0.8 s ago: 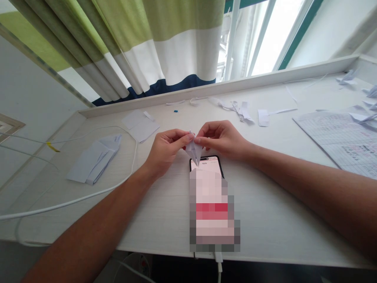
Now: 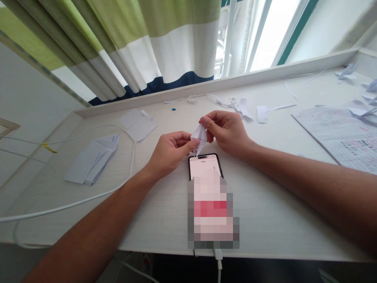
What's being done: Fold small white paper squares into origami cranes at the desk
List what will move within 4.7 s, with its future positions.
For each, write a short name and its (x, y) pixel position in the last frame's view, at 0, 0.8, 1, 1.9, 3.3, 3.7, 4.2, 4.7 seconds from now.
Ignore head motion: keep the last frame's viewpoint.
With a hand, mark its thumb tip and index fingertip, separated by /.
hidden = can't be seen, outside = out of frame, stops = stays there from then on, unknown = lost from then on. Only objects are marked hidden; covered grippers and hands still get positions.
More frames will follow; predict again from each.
partly folded white origami paper: (200, 137) (197, 138) (197, 132) (193, 136) (192, 135) (194, 137) (192, 139) (190, 133)
left hand: (207, 141)/(199, 142) (197, 136)/(194, 141) (194, 137)/(185, 131) (187, 135)/(190, 136) (193, 132)/(190, 129) (192, 131)/(190, 130) (194, 132)/(187, 126) (191, 127)/(183, 119)
right hand: (197, 116)/(202, 127) (194, 124)/(200, 129) (195, 121)/(203, 127) (190, 128)/(199, 130) (194, 130)/(195, 127) (190, 130)/(195, 131) (193, 133)/(195, 128) (194, 121)/(197, 129)

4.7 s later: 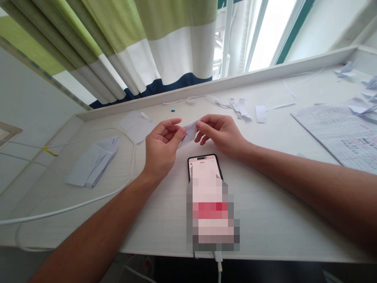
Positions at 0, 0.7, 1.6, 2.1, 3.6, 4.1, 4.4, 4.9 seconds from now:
partly folded white origami paper: (188, 134) (193, 141) (194, 145) (190, 144) (192, 137) (196, 132) (194, 125) hidden
left hand: (189, 128)/(182, 120) (196, 133)/(191, 137) (195, 132)/(191, 134) (189, 126)/(184, 131) (195, 130)/(187, 141) (200, 136)/(197, 142) (198, 135)/(191, 134) unknown
right hand: (192, 123)/(195, 130) (190, 128)/(194, 140) (191, 131)/(194, 141) (187, 132)/(197, 147) (190, 120)/(194, 138) (189, 111)/(196, 127) (190, 91)/(199, 120) unknown

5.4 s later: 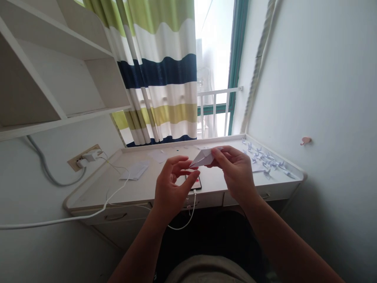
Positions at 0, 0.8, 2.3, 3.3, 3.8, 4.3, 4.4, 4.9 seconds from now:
partly folded white origami paper: (203, 158) (197, 170) (192, 167) (195, 166) (195, 166) (196, 169) stops
left hand: (199, 173)/(188, 160) (198, 174)/(196, 163) (196, 165)/(197, 163) (195, 167)/(199, 160) (196, 169)/(200, 159) (199, 172)/(202, 166) (199, 172)/(203, 166) (191, 164)/(193, 165)
right hand: (210, 149)/(211, 152) (206, 168)/(199, 165) (200, 165)/(196, 166) (199, 166)/(198, 164) (199, 166)/(197, 165) (200, 165)/(200, 161) (199, 166)/(200, 161) (201, 160)/(202, 150)

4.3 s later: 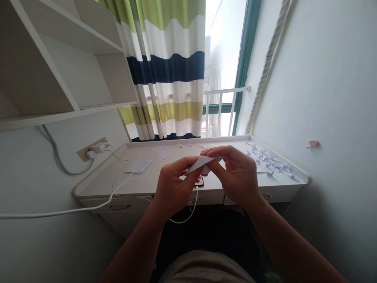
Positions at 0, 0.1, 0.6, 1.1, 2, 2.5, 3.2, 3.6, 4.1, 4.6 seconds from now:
partly folded white origami paper: (203, 164) (203, 163) (201, 164) (202, 168) (200, 179) (200, 180) (203, 176) (201, 174) (201, 173) (196, 174)
left hand: (205, 166)/(208, 161) (205, 166)/(209, 161) (198, 158)/(199, 160) (203, 167)/(200, 169) (200, 172)/(199, 179) (203, 173)/(200, 177) (204, 171)/(208, 177) (203, 170)/(205, 179) (202, 171)/(205, 176) (194, 167)/(201, 176)
right hand: (206, 160)/(207, 155) (206, 160)/(207, 155) (208, 155)/(209, 145) (202, 159)/(203, 160) (194, 167)/(194, 165) (196, 162)/(194, 166) (200, 155)/(199, 160) (192, 164)/(193, 172) (201, 155)/(191, 168) (196, 164)/(193, 170)

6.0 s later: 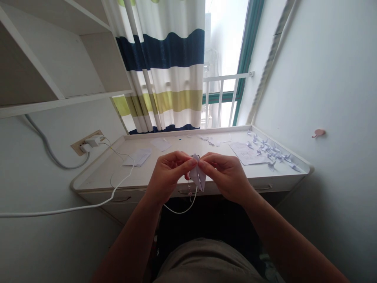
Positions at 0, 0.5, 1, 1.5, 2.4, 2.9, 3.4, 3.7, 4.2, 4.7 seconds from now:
partly folded white origami paper: (198, 173) (196, 161) (197, 152) (197, 144) (194, 142) (193, 151) stops
left hand: (198, 160)/(193, 165) (192, 147)/(189, 153) (189, 148)/(180, 146) (196, 143)/(193, 142) (195, 140)/(192, 142) (192, 152)/(192, 150) stops
right hand: (198, 162)/(196, 171) (187, 167)/(189, 161) (196, 153)/(200, 145) (197, 145)/(200, 142) (195, 140)/(196, 140) (195, 150)/(195, 150) (197, 152)/(193, 153) (196, 153)/(194, 154) (195, 151)/(194, 154) (195, 150)/(194, 153)

